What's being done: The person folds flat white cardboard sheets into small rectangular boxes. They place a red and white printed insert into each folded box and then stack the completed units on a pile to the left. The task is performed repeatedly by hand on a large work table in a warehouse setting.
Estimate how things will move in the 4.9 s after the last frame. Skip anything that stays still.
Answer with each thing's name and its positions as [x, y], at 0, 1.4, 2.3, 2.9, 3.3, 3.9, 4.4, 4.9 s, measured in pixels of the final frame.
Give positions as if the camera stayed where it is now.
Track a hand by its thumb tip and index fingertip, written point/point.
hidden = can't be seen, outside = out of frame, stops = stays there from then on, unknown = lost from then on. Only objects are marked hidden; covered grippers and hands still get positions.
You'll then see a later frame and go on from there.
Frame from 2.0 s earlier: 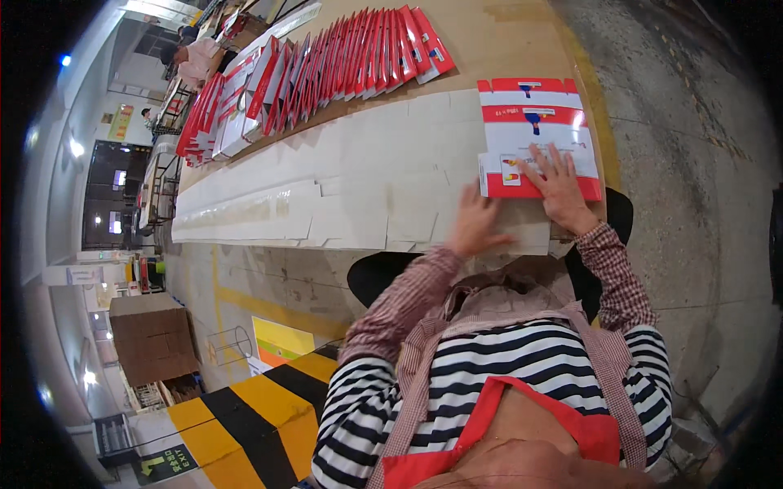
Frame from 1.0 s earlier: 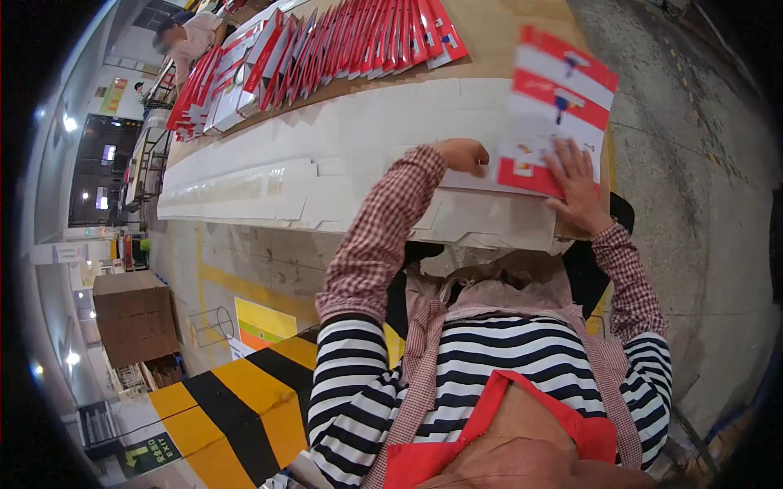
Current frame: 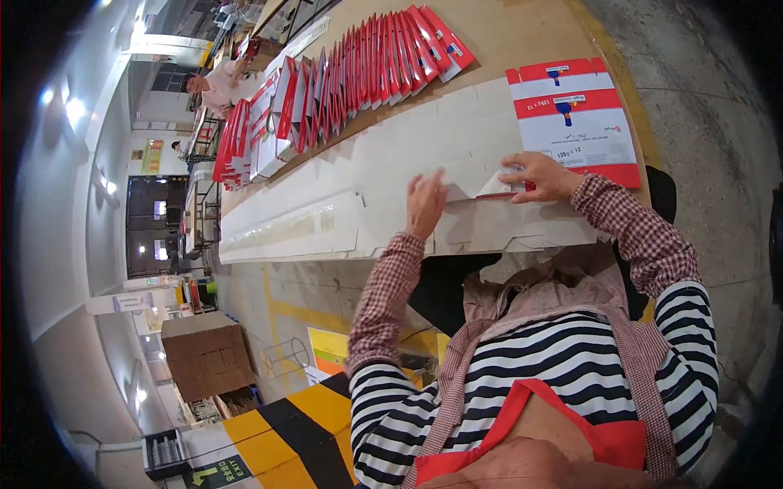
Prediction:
red and white cardboard box: [569, 132] [570, 125] [555, 121] [544, 84] [463, 33] [419, 47] stops
red and white cardboard box: hidden hidden hidden [500, 166] [500, 166] [500, 166] [500, 166] [559, 142]
left hand: [447, 197]/[440, 173] [524, 186]/[504, 137] [498, 156]/[495, 130] [490, 167]/[464, 144] [503, 167]/[470, 143] [531, 144]/[497, 122] [519, 141]/[495, 126] [582, 164]/[587, 149]
right hand: [516, 203]/[504, 181] [553, 189]/[532, 153] [606, 152]/[611, 139] [617, 62]/[602, 38] [465, 34]/[464, 22] [465, 63]/[448, 40] [610, 224]/[586, 196] [670, 171]/[671, 145]

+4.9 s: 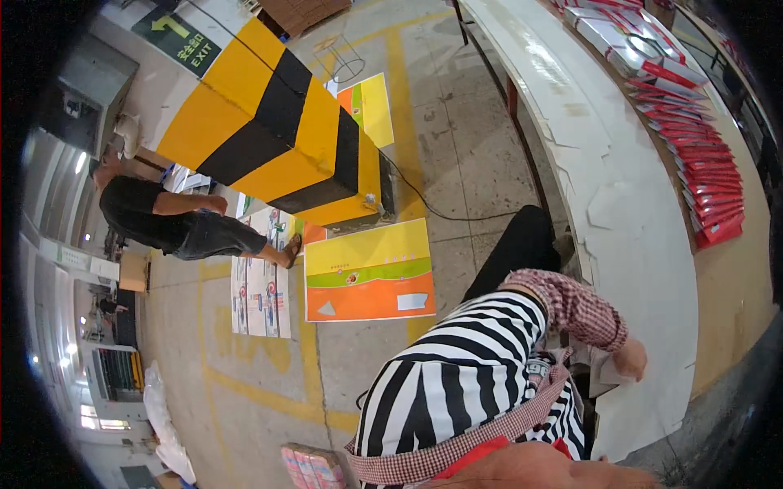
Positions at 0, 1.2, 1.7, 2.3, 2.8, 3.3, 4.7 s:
red and white cardboard box: [646, 361] [659, 361] [659, 369] [660, 370] [652, 383] [668, 363] [663, 373]
left hand: [628, 381]/[637, 384] [622, 391]/[623, 380] [597, 399]/[624, 395] [592, 366]/[620, 370] [604, 359]/[620, 365] [619, 358]/[636, 361] [605, 338]/[618, 338]
right hand: [610, 454]/[624, 454] [605, 406]/[637, 411] [615, 412]/[632, 402] [616, 413]/[625, 409] [613, 416]/[624, 412] [631, 385]/[639, 387] [624, 394]/[651, 376]

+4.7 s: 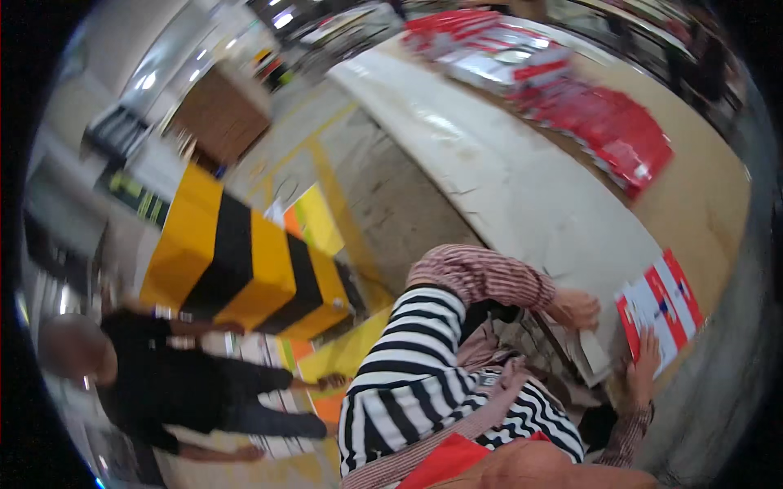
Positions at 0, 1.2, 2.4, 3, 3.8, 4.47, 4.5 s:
left hand: [578, 325]/[591, 318] [568, 301]/[588, 279] [559, 243]/[551, 236] [598, 316]/[620, 287] [595, 326]/[622, 286] [612, 301]/[632, 284] [614, 298]/[634, 281]
right hand: [630, 357]/[647, 325] [597, 304]/[600, 287] [588, 303]/[594, 292] [590, 336]/[600, 312] [602, 347]/[623, 323] [660, 390]/[662, 378] [662, 378]/[664, 365]

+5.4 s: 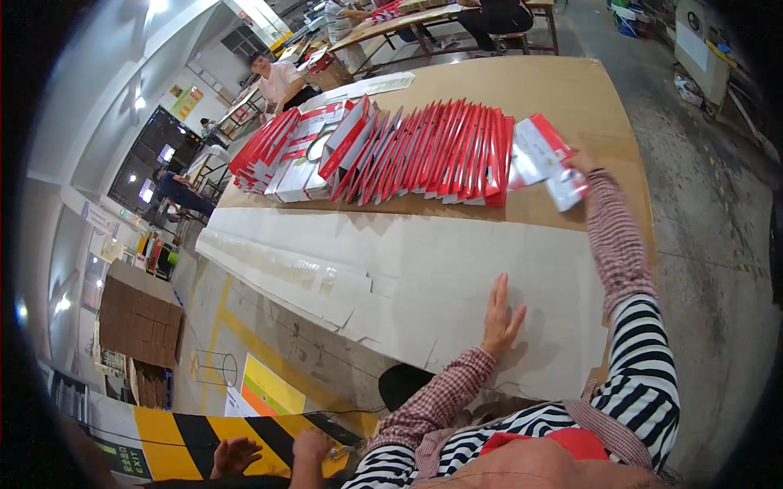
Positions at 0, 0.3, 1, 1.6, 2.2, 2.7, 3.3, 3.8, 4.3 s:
red and white cardboard box: [542, 156] [489, 177] [436, 179] stops
red and white cardboard box: [526, 306] [526, 306] [526, 306] [512, 335] [499, 342] [576, 318] [572, 326] [577, 320] [576, 309]
left hand: [513, 308]/[494, 279] [510, 313]/[489, 283] [519, 313]/[499, 284] [530, 305]/[517, 281] [506, 340]/[507, 313] [579, 376]/[592, 354] [600, 365]/[605, 341] [568, 337]/[566, 324] [592, 375]/[599, 344]
right hand: [550, 168]/[547, 153] [477, 158]/[487, 147] [417, 172]/[424, 147] [589, 381]/[569, 365] [625, 347]/[624, 336] [655, 371]/[657, 362] [625, 353]/[627, 331] [627, 347]/[621, 334] [623, 336]/[618, 324]

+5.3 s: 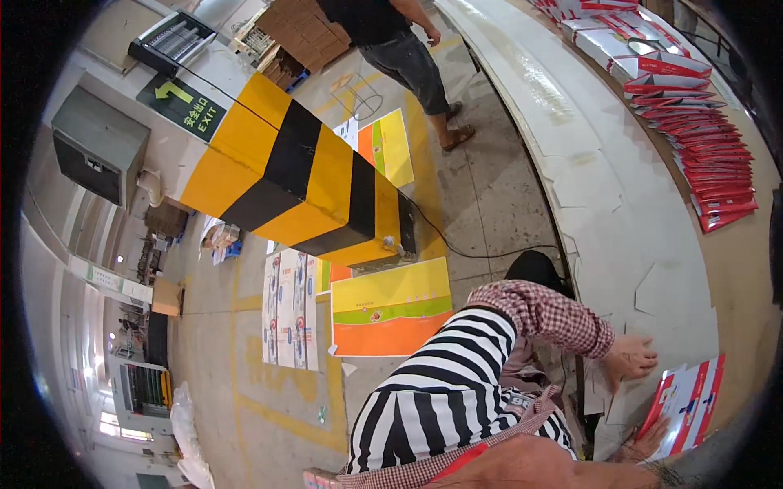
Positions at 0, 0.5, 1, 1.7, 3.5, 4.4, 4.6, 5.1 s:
red and white cardboard box: [675, 403] [696, 388] [695, 376] [693, 360] [680, 403] [685, 403] stops
left hand: [608, 398]/[646, 372] [646, 375]/[659, 367] [652, 362]/[664, 348] [635, 360]/[648, 352] [618, 374]/[633, 381] [626, 357]/[653, 355] [626, 362]/[656, 355] [636, 356]/[659, 359]

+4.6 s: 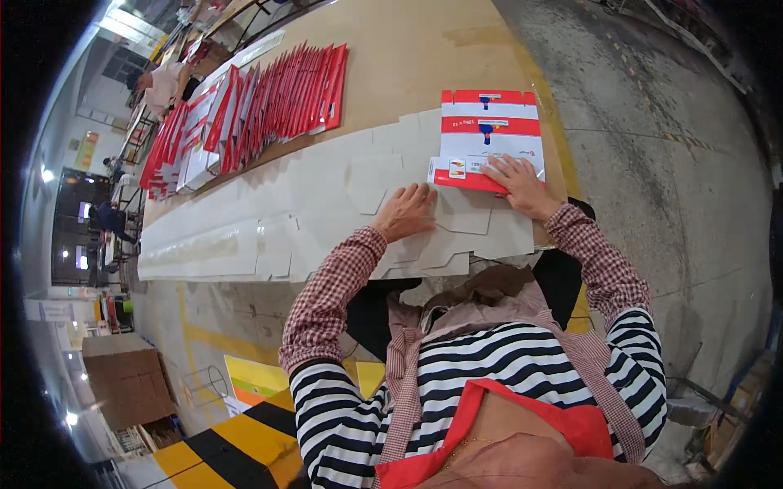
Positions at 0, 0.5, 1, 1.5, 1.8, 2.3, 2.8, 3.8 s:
left hand: [433, 227]/[432, 193] [431, 215]/[437, 188] [424, 197]/[423, 191] [407, 192]/[402, 187] [405, 219]/[398, 207] [368, 221]/[361, 197] [359, 208]/[355, 210] [448, 210]/[436, 176]
right hand: [508, 191]/[483, 167] [500, 189]/[482, 160] [506, 185]/[493, 154] [498, 203]/[491, 179] [442, 208]/[438, 191] [430, 215]/[421, 197] [431, 217]/[421, 197] [463, 214]/[456, 183]

